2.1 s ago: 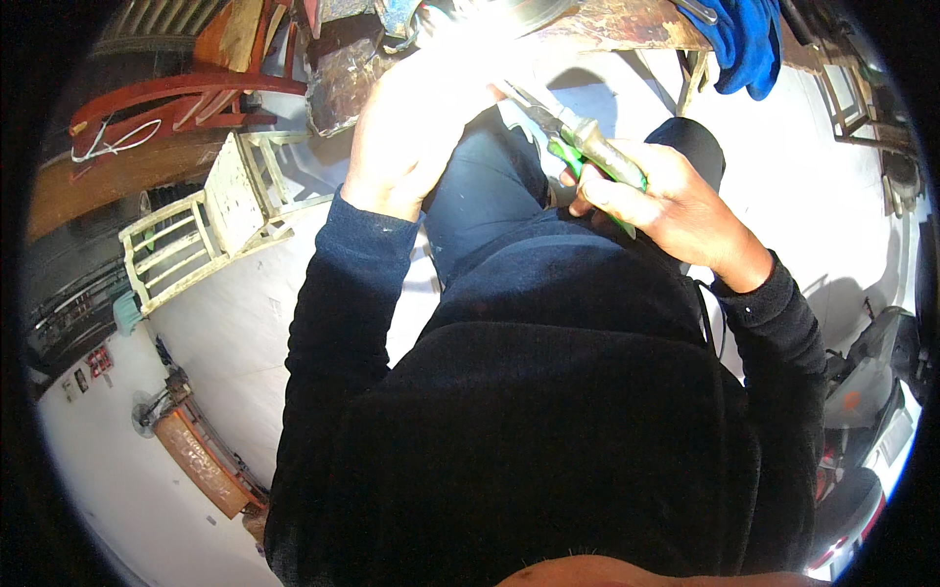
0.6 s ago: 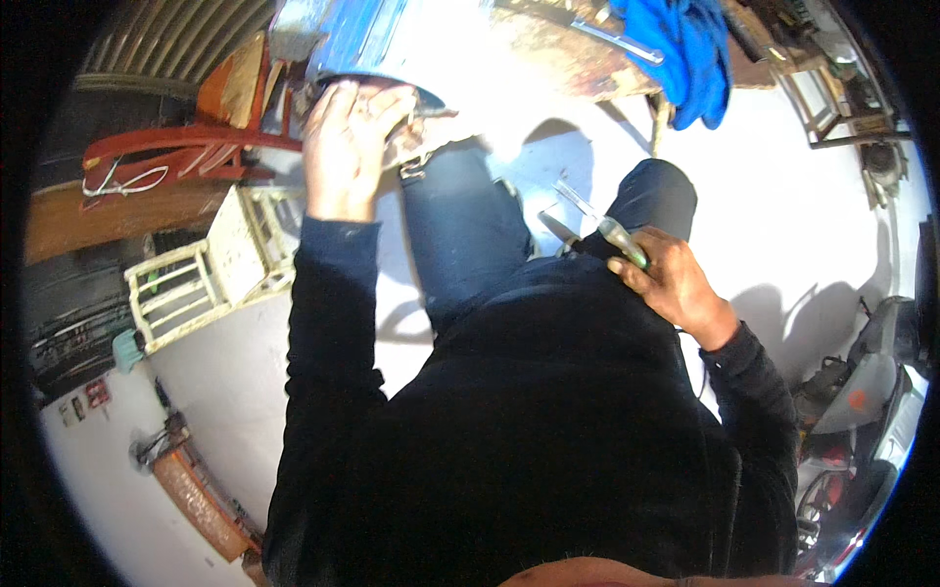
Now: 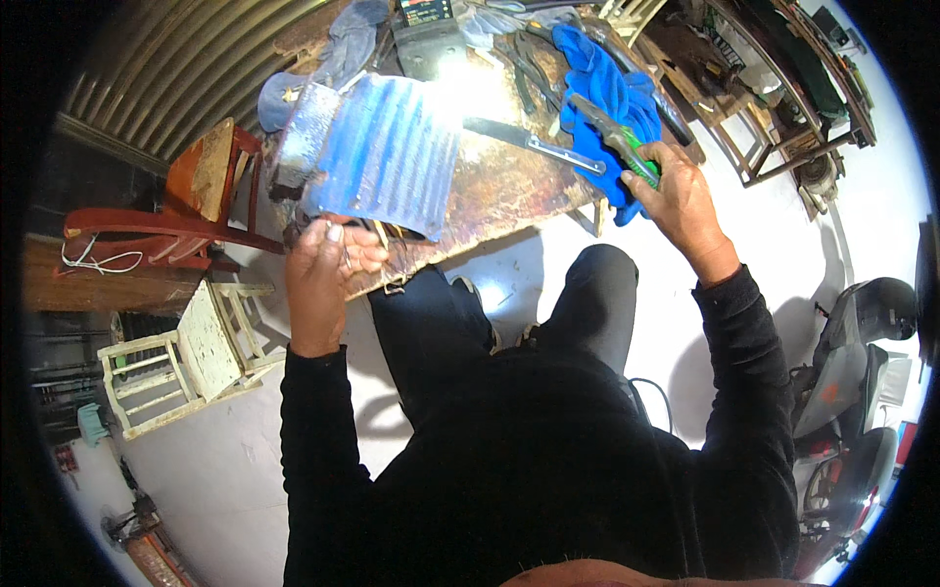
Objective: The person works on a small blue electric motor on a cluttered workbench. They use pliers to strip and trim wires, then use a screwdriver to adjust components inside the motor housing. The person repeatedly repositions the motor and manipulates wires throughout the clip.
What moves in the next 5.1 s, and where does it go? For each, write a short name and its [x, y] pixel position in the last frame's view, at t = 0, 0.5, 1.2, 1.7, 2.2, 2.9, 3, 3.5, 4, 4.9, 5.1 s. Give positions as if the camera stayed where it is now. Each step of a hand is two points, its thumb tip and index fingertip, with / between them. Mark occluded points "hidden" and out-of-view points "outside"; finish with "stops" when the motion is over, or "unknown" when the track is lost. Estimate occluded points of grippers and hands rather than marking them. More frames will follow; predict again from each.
green-handled pliers: [617, 139] [617, 103] [605, 110] [609, 104] [611, 103] [613, 101] [613, 101] [631, 81] [458, 266] [423, 250] [420, 252]
left hand: [336, 225]/[354, 226] [356, 242]/[370, 239] [341, 249]/[371, 246] [354, 248]/[363, 237] [353, 245]/[354, 234] [354, 247]/[359, 239] [353, 247]/[358, 237] [346, 254]/[367, 241] [355, 258]/[369, 250] [355, 258]/[372, 259] [348, 265]/[366, 269]
right hand: [629, 179]/[643, 158] [630, 140]/[640, 120] [617, 144]/[627, 124] [623, 133]/[630, 107] unknown

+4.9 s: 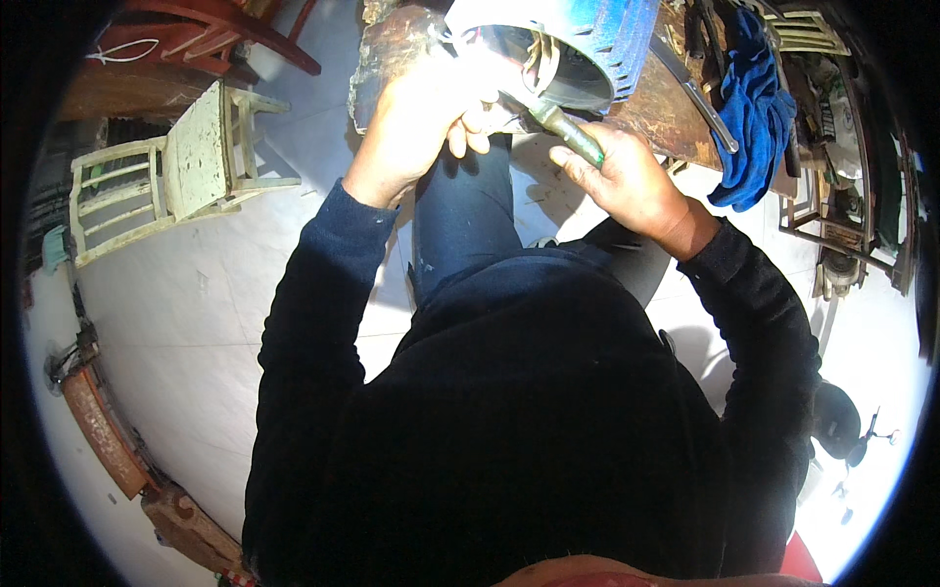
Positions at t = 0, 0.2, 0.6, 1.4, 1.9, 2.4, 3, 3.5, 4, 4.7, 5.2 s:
green-handled pliers: [548, 117] [550, 118] [545, 123] [528, 124] [533, 132] [533, 136] [546, 133] [539, 126] [541, 122] [549, 119] [584, 160]
left hand: [470, 87]/[485, 98] [459, 90]/[474, 106] [464, 88]/[479, 108] [460, 95]/[480, 107] [468, 101]/[487, 112] [470, 101]/[483, 100] [471, 104]/[484, 106] [469, 98]/[478, 102] [477, 96]/[487, 98] [478, 83]/[485, 79] [497, 72]/[513, 57]
right hand: [553, 155]/[555, 133] [566, 171]/[562, 144] [548, 165]/[550, 157] [530, 168]/[532, 152] [530, 170]/[530, 147] [532, 180]/[538, 166] [552, 180]/[551, 152] [547, 172]/[547, 141] [542, 165]/[535, 129] [553, 166]/[557, 133] [581, 207]/[583, 197]

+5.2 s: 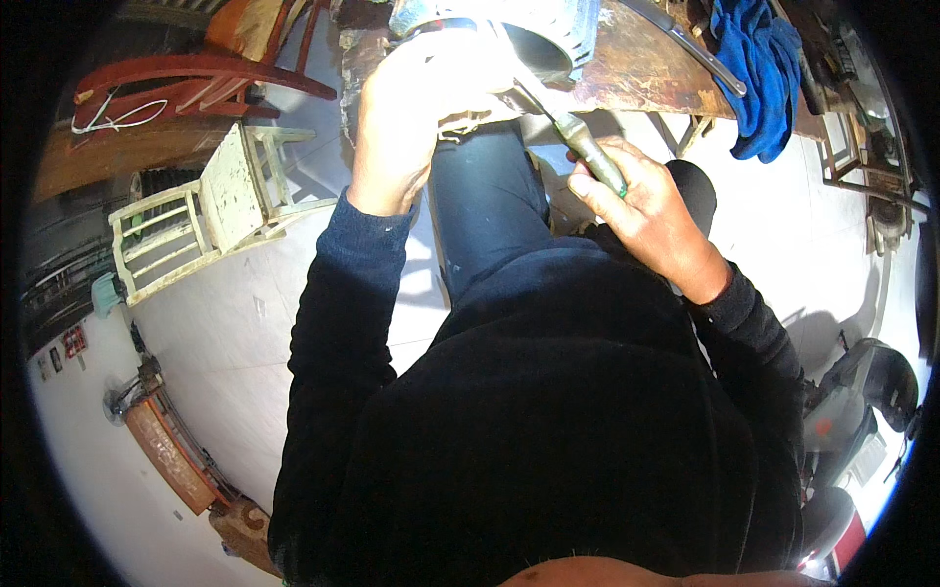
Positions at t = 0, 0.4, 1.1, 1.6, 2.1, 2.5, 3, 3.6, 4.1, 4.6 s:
blue electric motor: [502, 23] [502, 25] [499, 23] [505, 8] outside outside stops
green-handled pliers: [573, 132] [572, 159] [557, 167] [635, 221] [622, 207] [608, 207] [640, 197] [672, 163] [684, 159] [747, 88]
left hand: [453, 66]/[469, 47] [465, 60]/[482, 41] [478, 44]/[498, 42] [450, 27]/[445, 14] [398, 44]/[416, 28] [392, 50]/[412, 32] [403, 27]/[410, 14] [384, 28]/[369, 9] [380, 36]/[382, 33] outside
right hand: [577, 181]/[582, 172] [573, 209]/[576, 191] [559, 219]/[580, 231] [628, 267]/[649, 266] [608, 260]/[628, 256] [597, 261]/[616, 254] [620, 251]/[636, 246] [650, 216]/[662, 211] [663, 206]/[675, 213] [739, 131]/[753, 138]

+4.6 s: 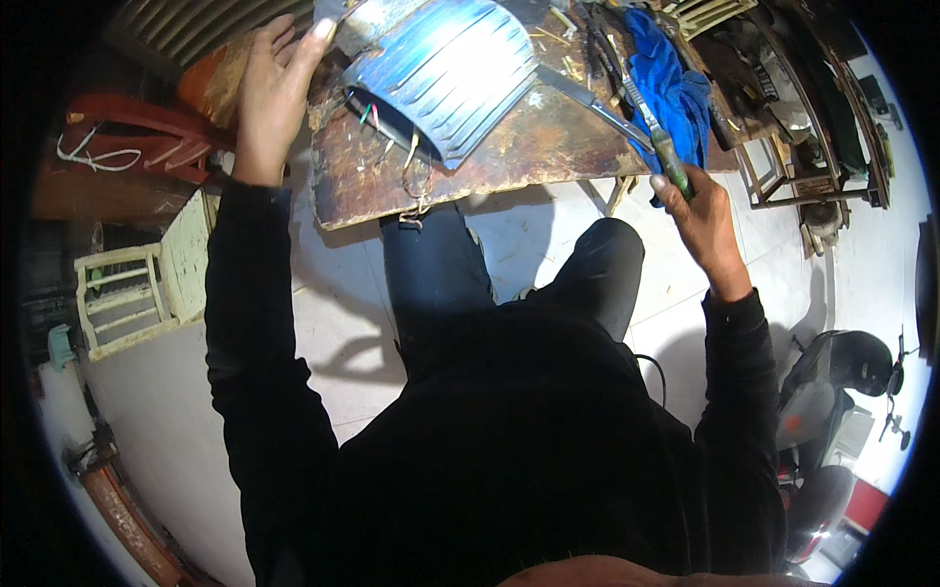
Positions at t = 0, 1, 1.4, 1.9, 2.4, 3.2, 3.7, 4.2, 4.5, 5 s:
blue electric motor: [438, 73] [452, 74] [461, 86] [468, 97] [472, 109] [468, 108] [471, 109] [476, 111] stops
green-handled pliers: [661, 142] [655, 92] [672, 105] [672, 105] [672, 105] [672, 105] [672, 105] [672, 105] [672, 105] [666, 99]
yellow and black screwdriver: hidden hidden hidden hidden hidden [636, 50] [649, 76] [639, 76] stops
left hand: [320, 37]/[296, 25] [451, 97]/outside [461, 143]/[429, 14] [453, 161]/[439, 48] [457, 174]/[446, 61] [424, 166]/[409, 83] [469, 165]/[441, 60] [474, 168]/[444, 63] [477, 172]/[446, 64] [476, 182]/[436, 74]
right hand: [653, 183]/[667, 186] [665, 109]/[678, 101] [630, 22]/[632, 11] [618, 19]/[625, 5] [626, 16]/[633, 12] [654, 55]/[657, 40] [657, 62]/[655, 40] [702, 140]/[705, 122] [702, 134]/[704, 118] [679, 121]/[684, 108]

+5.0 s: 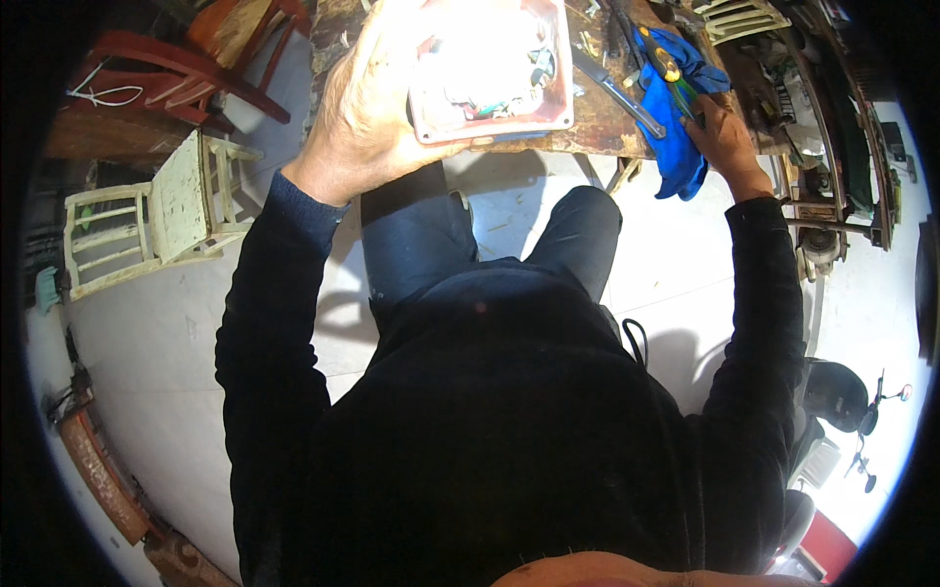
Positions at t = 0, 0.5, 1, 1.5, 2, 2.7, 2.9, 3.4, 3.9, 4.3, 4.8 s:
blue electric motor: [488, 70] [491, 66] [488, 52] [486, 49] [487, 48] [446, 74] [447, 64] [506, 61] [520, 76] [511, 73] [520, 67]
green-handled pliers: [681, 92] [711, 97] [750, 79] [654, 34] [617, 26] [625, 78] [628, 57] [667, 104] [664, 148] [663, 126] [667, 105]
left hand: [472, 135]/[446, 19] [477, 138]/[449, 23] [491, 120]/[484, 13] [490, 103]/[482, 20] [493, 90]/[488, 35] [558, 90]/[575, 59] [550, 67]/[545, 11] [534, 126]/[517, 29] [507, 85]/[587, 27] [533, 123]/[496, 19] [538, 144]/[502, 45]
right hand: [692, 116]/[699, 104] [747, 107]/[731, 108] [760, 125]/[727, 121] [767, 81]/[734, 33] [712, 11]/outside [632, 121]/[686, 77] [642, 88]/[671, 27] [738, 156]/[731, 111] [719, 233]/[716, 193] [699, 190]/[709, 144] [699, 164]/[707, 151]

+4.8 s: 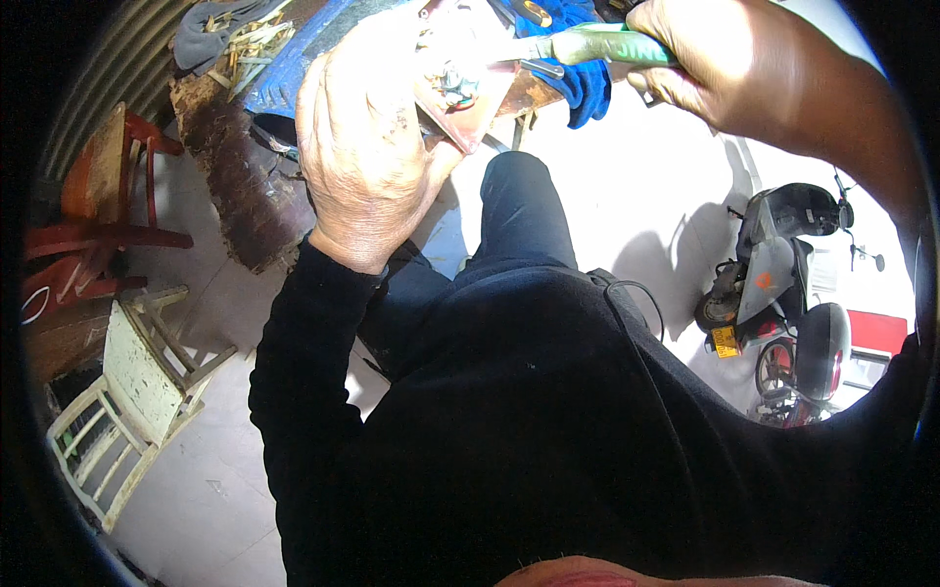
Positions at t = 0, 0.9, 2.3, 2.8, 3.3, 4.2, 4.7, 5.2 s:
blue electric motor: [429, 66] [426, 70] [385, 76] [330, 86] [351, 74] [372, 84] stops
green-handled pliers: [576, 45] [574, 45] [565, 55] outside [535, 2] [576, 28] [581, 71] [557, 63]
left hand: [472, 134]/[406, 49] [469, 131]/[396, 49] outside outside [356, 6]/outside [378, 14]/outside [374, 26]/[371, 5] [379, 19]/[372, 5]
right hand: [645, 88]/[636, 73] [644, 80]/[635, 60] [653, 74]/[644, 75] [575, 21]/[573, 17] [592, 43]/[581, 30] [641, 49]/[626, 37] [648, 98]/[631, 97] [632, 93]/[610, 92]

